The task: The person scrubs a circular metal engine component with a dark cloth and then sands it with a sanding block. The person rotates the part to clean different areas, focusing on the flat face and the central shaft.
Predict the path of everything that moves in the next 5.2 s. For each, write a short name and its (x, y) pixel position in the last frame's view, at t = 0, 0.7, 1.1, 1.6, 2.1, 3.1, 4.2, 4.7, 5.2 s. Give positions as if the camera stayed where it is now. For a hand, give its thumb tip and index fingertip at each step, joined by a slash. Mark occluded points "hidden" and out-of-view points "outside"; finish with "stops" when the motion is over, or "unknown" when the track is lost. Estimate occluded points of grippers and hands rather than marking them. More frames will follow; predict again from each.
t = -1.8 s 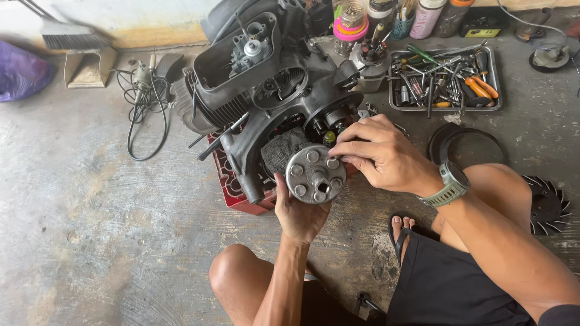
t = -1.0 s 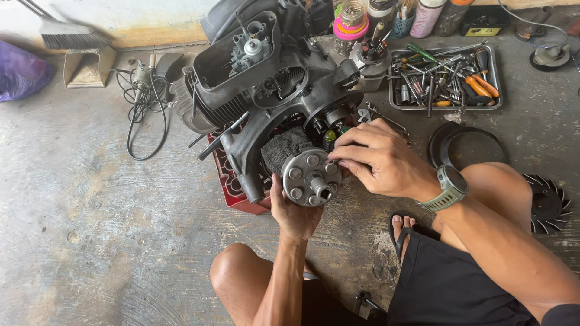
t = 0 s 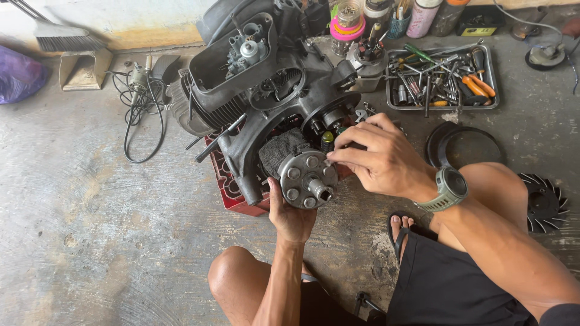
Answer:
round metal clutch assembly with central shaft: (308, 180) (306, 179) (305, 179) (304, 179) (303, 180) (301, 185) (296, 176) (292, 172) (291, 172)
thin dark sanding stick: (350, 149) (342, 152) (344, 150) (340, 154) (341, 158) (357, 130) (343, 163) stops
left hand: (265, 177)/(299, 156) (264, 176)/(298, 157) (261, 175)/(297, 156) (261, 173)/(300, 157) (261, 175)/(299, 159) (259, 178)/(294, 162) (252, 173)/(290, 158) (253, 172)/(284, 154) (252, 174)/(284, 154)
right hand: (337, 160)/(332, 163) (338, 161)/(323, 160) (338, 158)/(324, 159) (332, 166)/(322, 163) (335, 168)/(321, 168) (337, 156)/(322, 163) (329, 177)/(321, 177) (324, 186)/(310, 190) (327, 172)/(316, 173)

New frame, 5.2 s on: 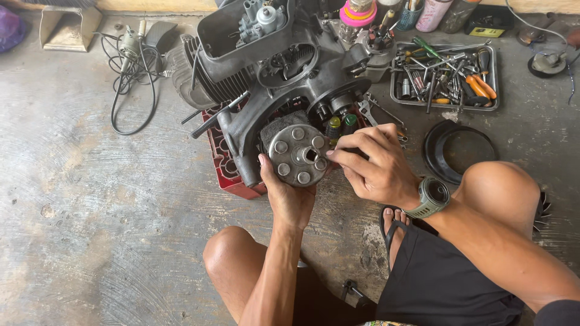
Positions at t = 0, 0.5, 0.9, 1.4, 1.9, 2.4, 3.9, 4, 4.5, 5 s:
round metal clutch assembly with central shaft: (299, 156) (295, 154) (294, 154) (292, 155) stops
thin dark sanding stick: (353, 152) (351, 160) (345, 162) (343, 164) (342, 164) (339, 164) (336, 167) (333, 166) (330, 177) (333, 175)
left hand: (259, 153)/(293, 136) (254, 153)/(294, 134) (256, 158)/(283, 135) (256, 154)/(284, 133) (256, 162)/(287, 133) (256, 161)/(286, 132) (252, 158)/(283, 134) (252, 160)/(279, 136) (254, 160)/(285, 133) (255, 163)/(278, 134)
right hand: (340, 158)/(329, 158) (336, 169)/(325, 169) (327, 175)/(314, 169) (330, 178)/(315, 172) (330, 180)/(313, 171) (339, 163)/(332, 160) (325, 177)/(309, 168) (326, 179)/(304, 167) (319, 180)/(302, 165) (319, 174)/(303, 162)

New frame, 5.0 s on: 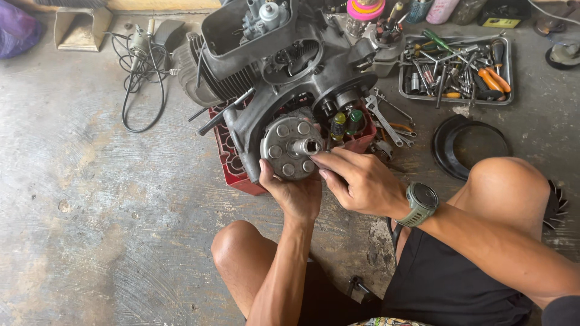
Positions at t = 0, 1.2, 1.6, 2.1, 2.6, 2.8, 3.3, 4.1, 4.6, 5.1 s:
round metal clutch assembly with central shaft: (294, 149) (305, 147) (306, 148) (305, 145) (302, 149) stops
thin dark sanding stick: (337, 172) (348, 148) (347, 148) (348, 148) (351, 158) (351, 157) (354, 156) (354, 158) (355, 151) (351, 161)
left hand: (259, 159)/(283, 130) (270, 155)/(302, 122) (269, 155)/(300, 125) (266, 155)/(301, 125) (264, 156)/(303, 128) (265, 156)/(304, 126) (267, 159)/(304, 130) (266, 159)/(311, 131) (268, 156)/(313, 129) (267, 156)/(316, 128)
right hand: (324, 171)/(307, 159) (334, 160)/(322, 161) (333, 157)/(321, 158) (331, 160)/(318, 161) (328, 173)/(313, 174) (328, 174)/(313, 172) (329, 171)/(317, 167) (329, 174)/(317, 172) (330, 168)/(317, 163) (327, 179)/(313, 176)

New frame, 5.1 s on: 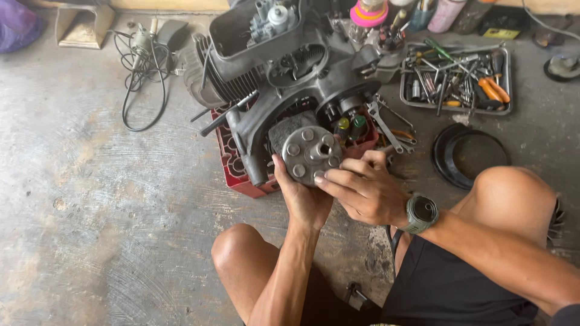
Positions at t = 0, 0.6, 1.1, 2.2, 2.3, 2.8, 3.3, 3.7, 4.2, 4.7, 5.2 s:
right hand: (332, 185)/(318, 182) (333, 180)/(322, 179) (339, 184)/(326, 183) (337, 178)/(323, 177) (334, 184)/(320, 184) (336, 178)/(320, 178) (335, 179)/(319, 180) (337, 175)/(323, 176) (331, 178)/(317, 178) (338, 184)/(320, 183) (337, 177)/(320, 179)

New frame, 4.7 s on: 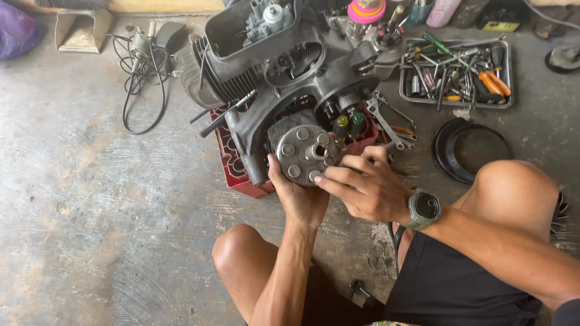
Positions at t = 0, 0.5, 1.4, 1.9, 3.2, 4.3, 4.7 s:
thin dark sanding stick: (356, 166) (355, 161) (359, 160) (357, 163) (376, 150) (373, 148) (369, 149)
left hand: (264, 161)/(313, 133) (269, 158)/(312, 130) (274, 160)/(316, 131) (273, 157)/(314, 130) (263, 157)/(308, 129) (263, 154)/(300, 134) (259, 155)/(298, 130)
right hand: (336, 181)/(318, 180) (336, 174)/(318, 177) (340, 175)/(323, 174) (338, 181)/(319, 182) (362, 153)/(347, 151) (356, 164)/(332, 162) (357, 163)/(330, 162)

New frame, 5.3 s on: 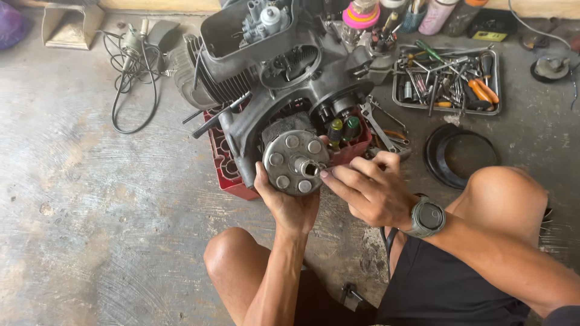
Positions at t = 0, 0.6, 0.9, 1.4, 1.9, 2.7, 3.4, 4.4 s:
right hand: (349, 182)/(323, 176) (353, 183)/(324, 177) (353, 173)/(330, 169) (353, 177)/(328, 175) (352, 178)/(325, 175) (347, 171)/(322, 169) (347, 169)/(324, 168) (346, 176)/(324, 176)

